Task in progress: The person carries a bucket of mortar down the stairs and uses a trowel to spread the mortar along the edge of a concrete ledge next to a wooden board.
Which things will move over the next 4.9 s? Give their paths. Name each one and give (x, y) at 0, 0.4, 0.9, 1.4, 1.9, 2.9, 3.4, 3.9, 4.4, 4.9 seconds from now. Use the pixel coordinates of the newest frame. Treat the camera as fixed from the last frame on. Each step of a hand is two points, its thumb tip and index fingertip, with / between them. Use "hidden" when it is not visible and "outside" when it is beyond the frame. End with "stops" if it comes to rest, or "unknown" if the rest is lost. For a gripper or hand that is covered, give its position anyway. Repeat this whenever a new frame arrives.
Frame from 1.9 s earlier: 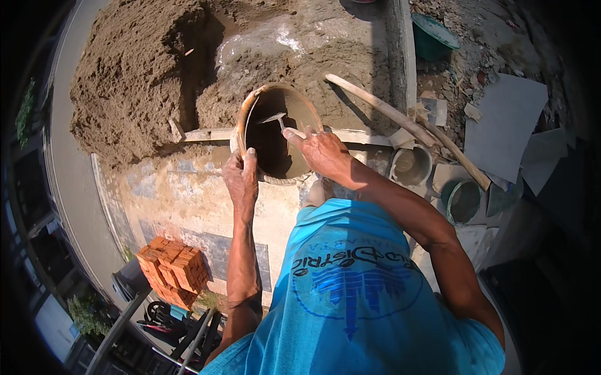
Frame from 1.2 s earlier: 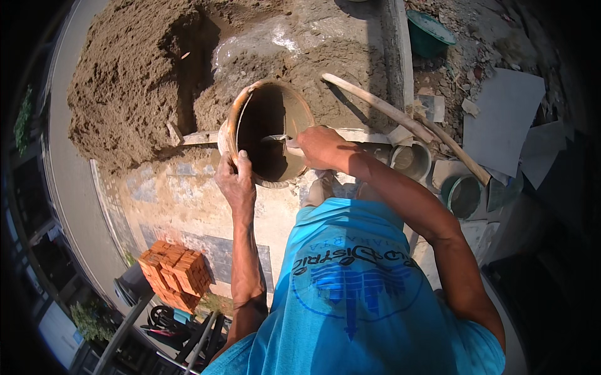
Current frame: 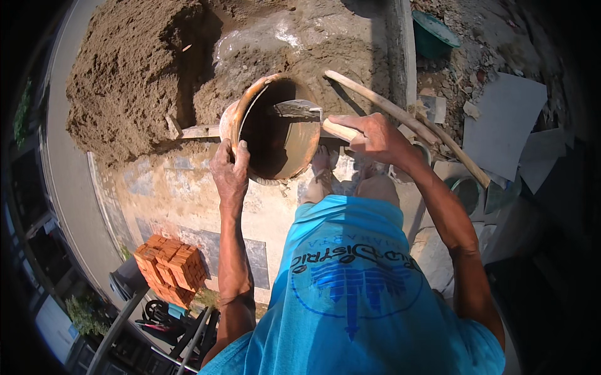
mortar-stained orange bucket: (271, 129) (267, 131) (270, 130) (274, 132) (251, 125) (248, 208) (253, 220) (259, 229) (265, 223) (265, 220)
wooden-handled trowel: (317, 116) (326, 128) (314, 123) (300, 152) (305, 143) (351, 120) (331, 131) (325, 140) (328, 144) (328, 159)
left hand: (243, 142)/(237, 156) (245, 140)/(239, 155) (249, 142)/(241, 157) (251, 144)/(243, 160) (217, 148)/(223, 161) (226, 227)/(229, 227) (232, 243)/(232, 243) (237, 253)/(239, 253) (243, 247)/(245, 246) (243, 242)/(246, 242)
right hand: (354, 141)/(334, 117) (356, 148)/(340, 128) (342, 144)/(327, 119) (327, 162)/(312, 151) (356, 156)/(334, 147) (351, 149)/(354, 147) (333, 157)/(341, 154) (325, 159)/(335, 158) (330, 175)/(338, 169) (338, 189)/(343, 180)

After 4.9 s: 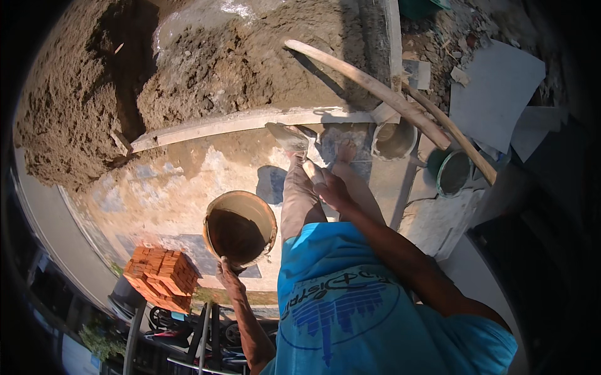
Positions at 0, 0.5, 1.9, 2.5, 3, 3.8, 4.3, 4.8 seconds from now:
mortar-stained orange bucket: (239, 229) (245, 233) (264, 255) (256, 257) (249, 250) (242, 249) (255, 257) (259, 253)
wooden-handled trowel: (300, 150) (291, 115) (251, 108) (239, 114) (259, 107) (222, 118) (213, 117) (230, 109)
left hand: (222, 259)/(225, 256) (230, 262)/(235, 260) (258, 284)/(263, 282) (248, 286)/(253, 284) (240, 279)/(246, 277) (233, 279)/(240, 278) (248, 287)/(255, 288) (250, 285)/(258, 286)
right hand: (316, 185)/(320, 172) (307, 132)/(312, 130) (266, 118)/(272, 115) (262, 123)/(255, 114) (270, 117)/(274, 114) (239, 131)/(238, 124) (221, 124)/(234, 125) (240, 117)/(251, 118)

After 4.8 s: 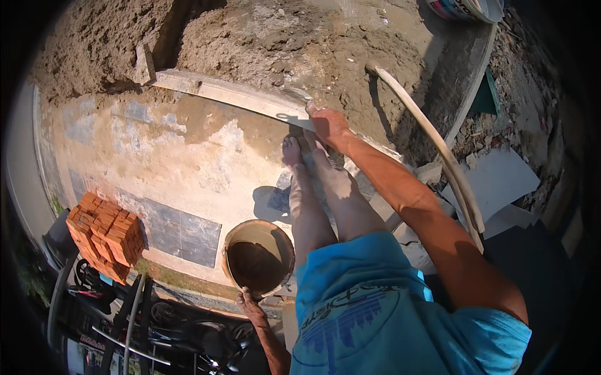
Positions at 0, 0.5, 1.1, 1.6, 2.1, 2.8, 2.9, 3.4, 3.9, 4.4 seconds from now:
mortar-stained orange bucket: (258, 257) (253, 252) (250, 250) (258, 254) (265, 264) (271, 258) (272, 259) (275, 264) (265, 263) (245, 252)
wooden-handled trowel: (303, 98) (317, 104) (336, 119) (260, 87) (240, 81) (233, 101) (218, 102) (212, 95) (359, 106) (381, 135)
left hand: (243, 290)/(250, 291) (236, 285)/(241, 284) (233, 284)/(238, 285) (244, 289)/(249, 292) (253, 295)/(260, 300) (261, 290)/(267, 295) (262, 290)/(268, 294) (267, 294)/(271, 295) (252, 295)/(258, 293) (232, 290)/(227, 284)
right hand: (314, 114)/(319, 119) (334, 123)/(332, 113) (358, 150)/(346, 124) (283, 124)/(279, 103) (259, 95)/(264, 97) (271, 130)/(247, 108) (245, 121)/(235, 98) (244, 105)/(226, 93) (381, 135)/(372, 112) (395, 162)/(392, 153)

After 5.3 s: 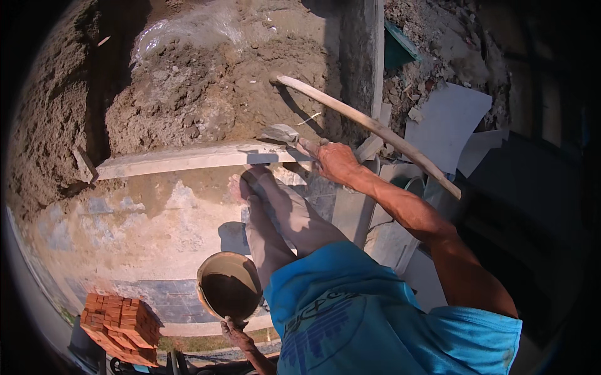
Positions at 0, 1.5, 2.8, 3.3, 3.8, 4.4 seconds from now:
mortar-stained orange bucket: (229, 287) (257, 294) (259, 294) (256, 290) (261, 290) (254, 290)
wooden-handled trowel: (291, 139) (356, 92) (361, 111) (360, 121) (358, 131) (355, 130)
left hand: (225, 321)/(227, 318) (261, 332)/(253, 326) (259, 325)/(259, 323) (259, 324)/(256, 320) (263, 325)/(257, 320) (255, 326)/(251, 318)
right hand: (325, 164)/(306, 143) (376, 101)/(370, 95) (376, 113)/(370, 109) (380, 126)/(374, 123) (383, 132)/(381, 130) (382, 132)/(380, 128)

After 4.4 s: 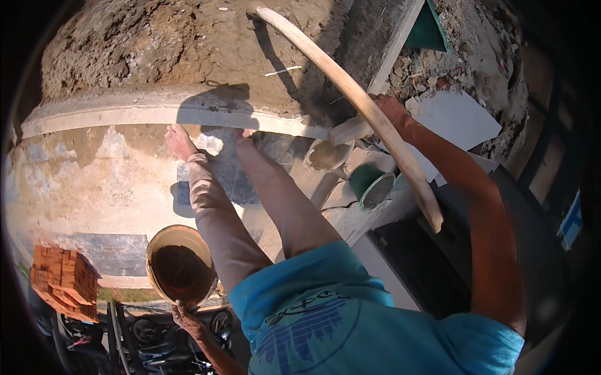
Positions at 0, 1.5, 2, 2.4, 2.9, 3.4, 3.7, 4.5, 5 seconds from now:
wooden-handled trowel: (340, 99) (315, 96) (318, 101) (314, 98) (296, 96) (284, 99) (293, 90) (313, 109) (302, 104)
left hand: (180, 307)/(177, 297) (182, 314)/(176, 305) (176, 315)/(176, 308) (172, 309)/(175, 304) (176, 312)/(177, 307) (170, 313)/(170, 305) (172, 319)/(164, 309) (167, 309)/(171, 307) (170, 310)/(169, 304)
right hand: (374, 113)/(373, 108) (336, 107)/(324, 99) (330, 111)/(333, 111) (327, 109)/(331, 111) (314, 110)/(317, 119) (312, 121)/(311, 116) (313, 107)/(309, 97) (332, 124)/(328, 116) (321, 113)/(313, 116)

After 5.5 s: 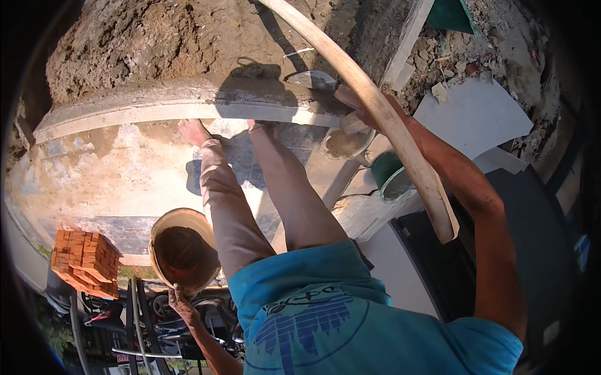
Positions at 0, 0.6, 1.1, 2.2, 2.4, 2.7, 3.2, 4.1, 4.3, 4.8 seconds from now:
mortar-stained orange bucket: (184, 251) (189, 249) (187, 251) (188, 246) (190, 248) (188, 249) (188, 251) (152, 208) (149, 209) (139, 220)
wooden-handled trowel: (324, 84) (335, 93) (339, 90) (318, 82) (315, 78) (320, 58) (321, 53) (158, 167) (149, 207) (148, 195)
left hand: (179, 293)/(178, 285) (183, 290)/(185, 281) (181, 288)/(187, 287) (179, 280)/(185, 281) (180, 283)/(186, 284) (179, 284)/(184, 287) (179, 287)/(185, 288) (150, 256)/(149, 246) (154, 261)/(152, 255) (150, 270)/(145, 261)
right hand: (354, 108)/(349, 100) (348, 100)/(352, 104) (356, 100)/(358, 103) (329, 92)/(332, 93) (327, 86)/(331, 85) (361, 79)/(363, 78) (373, 71)/(354, 52) (234, 177)/(210, 141) (176, 208)/(174, 201) (304, 69)/(310, 69)

